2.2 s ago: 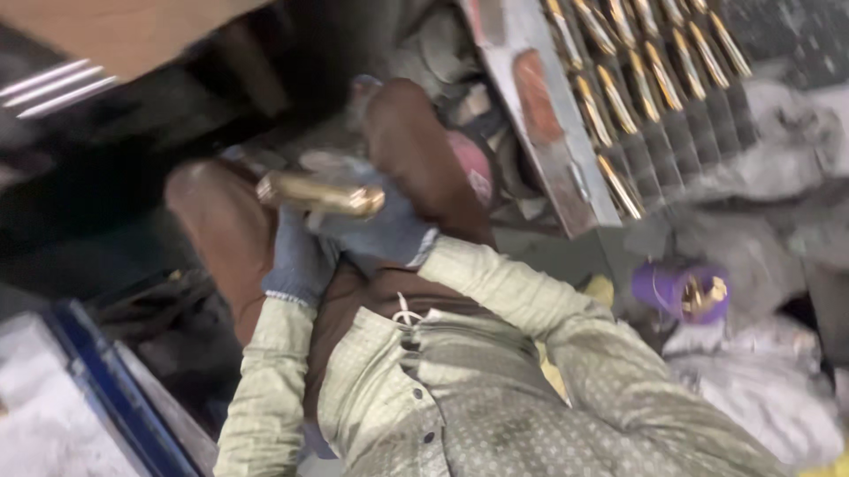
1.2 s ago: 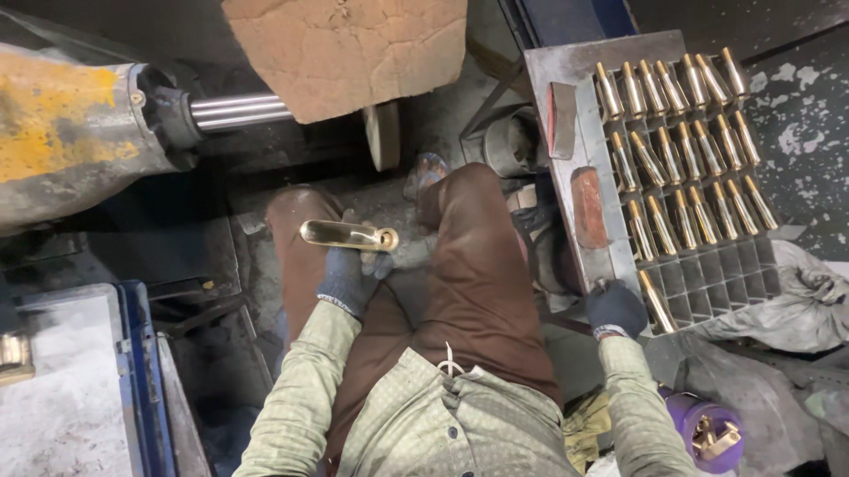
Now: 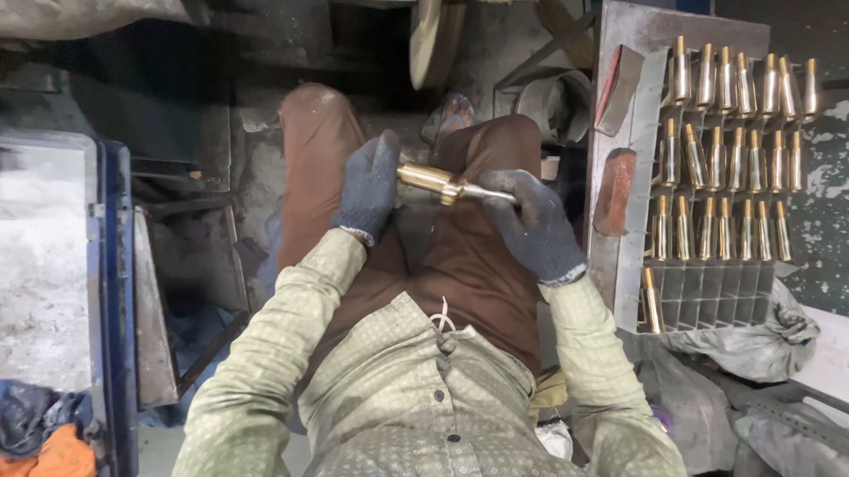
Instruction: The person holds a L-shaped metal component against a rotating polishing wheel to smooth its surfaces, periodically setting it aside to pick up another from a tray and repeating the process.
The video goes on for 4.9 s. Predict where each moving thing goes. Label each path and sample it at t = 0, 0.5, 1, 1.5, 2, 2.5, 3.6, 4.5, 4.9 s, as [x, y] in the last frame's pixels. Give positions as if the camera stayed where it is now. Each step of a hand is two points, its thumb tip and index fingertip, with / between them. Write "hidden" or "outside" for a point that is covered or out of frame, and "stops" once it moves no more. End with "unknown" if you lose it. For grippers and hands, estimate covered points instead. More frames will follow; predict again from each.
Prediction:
L-shaped brass component: [431, 180] [439, 140] [436, 144] [426, 132] [457, 189] [448, 149] [440, 149] stops
short steel rod: [490, 193] [496, 146] [474, 148] [472, 136] [492, 204] [491, 150] [473, 151] [468, 151] [479, 151]
left hand: [390, 137]/[399, 161] [394, 107]/[408, 108] [391, 108]/[402, 110] [385, 99]/[396, 98] [401, 145]/[415, 135] [391, 114]/[395, 97] [391, 117]/[394, 102] [381, 119]/[384, 105] [389, 118]/[387, 104]
right hand: [492, 196]/[494, 182] [487, 154]/[487, 138] [482, 141]/[482, 147] [480, 108]/[480, 129] [495, 220]/[504, 209] [486, 154]/[494, 138] [482, 144]/[477, 146] [473, 144]/[475, 140] [479, 133]/[481, 146]

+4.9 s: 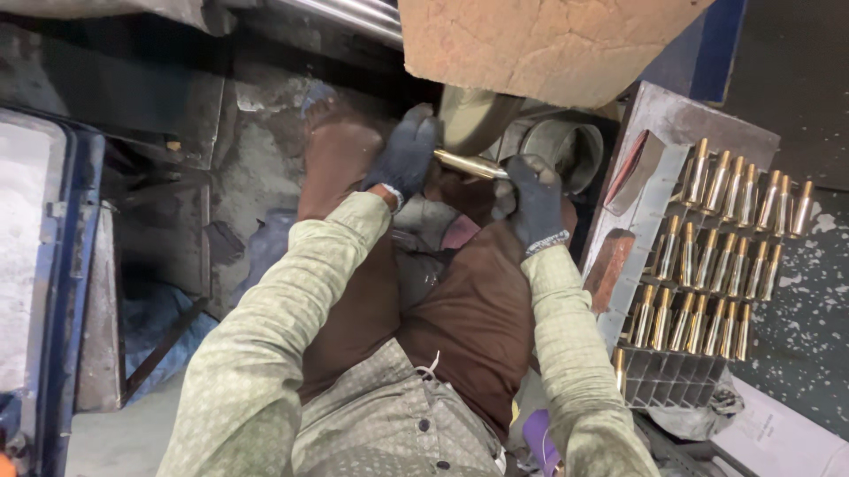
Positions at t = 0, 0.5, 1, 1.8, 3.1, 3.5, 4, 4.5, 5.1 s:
L-shaped brass component: [468, 164] [470, 165] [468, 169] [460, 169] [446, 163] [442, 159] [451, 228] [463, 243] [672, 395]
short steel rod: [508, 175] [518, 175] [499, 168] [498, 173] [512, 167] [506, 180] [517, 308] [560, 326] [695, 463]
left hand: [430, 121]/[430, 108] [428, 122]/[430, 110] [422, 124]/[425, 124] [423, 135]/[427, 117] [417, 115]/[428, 129] [418, 112]/[426, 109] [464, 144]/[482, 136] [508, 180]/[520, 158] [468, 203]/[464, 193]
right hand: [512, 159]/[511, 171] [507, 169]/[511, 162] [503, 158]/[505, 171] [504, 152]/[493, 172] [500, 159]/[497, 169] [505, 150]/[495, 161] [490, 306]/[507, 299] [513, 311]/[494, 290] [683, 465]/[675, 455]

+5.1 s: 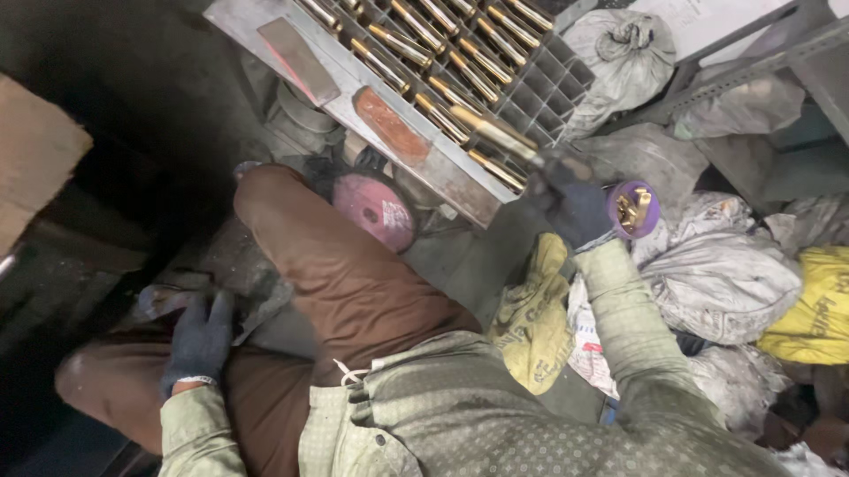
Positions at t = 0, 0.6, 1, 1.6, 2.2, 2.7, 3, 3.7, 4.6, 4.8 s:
L-shaped brass component: [495, 134] [523, 149] [513, 153] [493, 149] stops
short steel rod: [543, 162] [556, 176] [543, 179] [445, 178] [454, 172] [460, 168] stops
reddish-orange polishing compound bar: [391, 126] [391, 126] [391, 126] [391, 126] [377, 126] [264, 245] [216, 291] [243, 282] [346, 129] [376, 129]
left hand: [221, 291]/[219, 283] [231, 294]/[225, 287] [230, 292]/[221, 283] [230, 290]/[223, 284] [246, 292]/[232, 287] [208, 310]/[208, 289] [176, 316]/[191, 297] [200, 304]/[205, 287] [208, 297]/[209, 282] [223, 291]/[219, 277]
right hand: [550, 165]/[542, 165] [568, 172]/[558, 173] [553, 177]/[543, 181] [443, 189]/[447, 171] [380, 169]/[391, 127] [268, 262]/[247, 249] [193, 313]/[198, 315] [231, 311]/[218, 288] [320, 171]/[328, 143] [354, 163]/[359, 143]

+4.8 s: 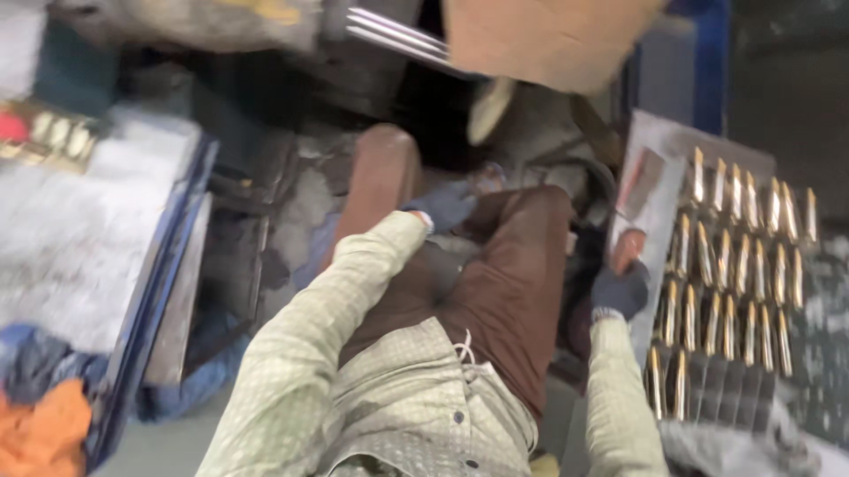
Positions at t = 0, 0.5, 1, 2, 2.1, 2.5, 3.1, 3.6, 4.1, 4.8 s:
L-shaped brass component: hidden hidden hidden outside outside [29, 233] [135, 241] [434, 210] [470, 180] [462, 165]
left hand: [474, 199]/[477, 189] [452, 231]/[455, 224] [443, 241]/[441, 234] [182, 244]/[159, 225] [82, 243]/[34, 235] [33, 238]/outside [129, 222]/[125, 217] [469, 234]/[464, 215] [395, 133]/[450, 164] [389, 123]/[441, 151]
right hand: [611, 260]/[632, 258] [504, 169]/[519, 147] [375, 176]/[386, 152] [476, 225]/[484, 220] [478, 221]/[487, 214] [491, 219]/[494, 215] [466, 218]/[473, 201] [445, 234]/[461, 205] [463, 193]/[470, 190] [449, 164]/[442, 172]

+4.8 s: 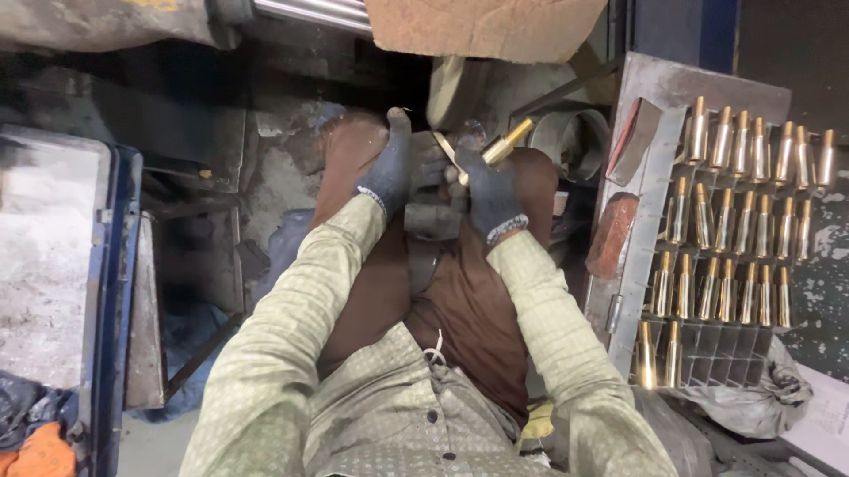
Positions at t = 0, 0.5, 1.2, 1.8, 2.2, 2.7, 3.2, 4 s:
L-shaped brass component: [483, 154] [492, 218] [495, 139] [496, 141] [484, 132] [464, 139] [497, 175] [496, 148]
left hand: [396, 111]/[448, 138] [421, 180]/[439, 189] [441, 124]/[452, 138] [436, 126]/[441, 149] [432, 122]/[443, 143] [423, 119]/[428, 147] [431, 140]/[448, 157] [438, 126]/[449, 152]
right hand: [465, 151]/[456, 160] [473, 228]/[490, 209] [504, 161]/[500, 152] [495, 153]/[492, 145] [493, 145]/[486, 148] [489, 143]/[495, 135] [501, 187]/[506, 181] [498, 154]/[492, 157]

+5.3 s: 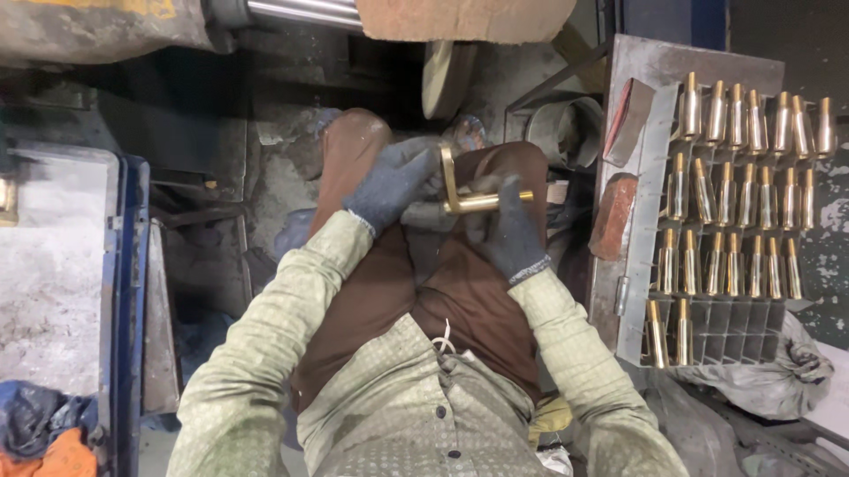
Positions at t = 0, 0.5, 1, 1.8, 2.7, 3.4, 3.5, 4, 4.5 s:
L-shaped brass component: [464, 197] [453, 188] [457, 182] [454, 166] [448, 207] [449, 202] [451, 197] [436, 171] [443, 188]
left hand: [436, 157]/[451, 155] [434, 135]/[446, 149] [433, 133]/[441, 149] [432, 164]/[430, 158] [463, 218]/[443, 177] [419, 141]/[431, 127] [408, 141]/[425, 139] [384, 135]/[403, 125] [398, 119]/[421, 132]
right hand: [491, 190]/[475, 190] [486, 170]/[468, 183] [493, 160]/[476, 175] [485, 133]/[461, 150] [426, 238]/[414, 230] [422, 198]/[419, 199] [423, 188]/[415, 187] [397, 190]/[399, 152] [412, 208]/[410, 201]

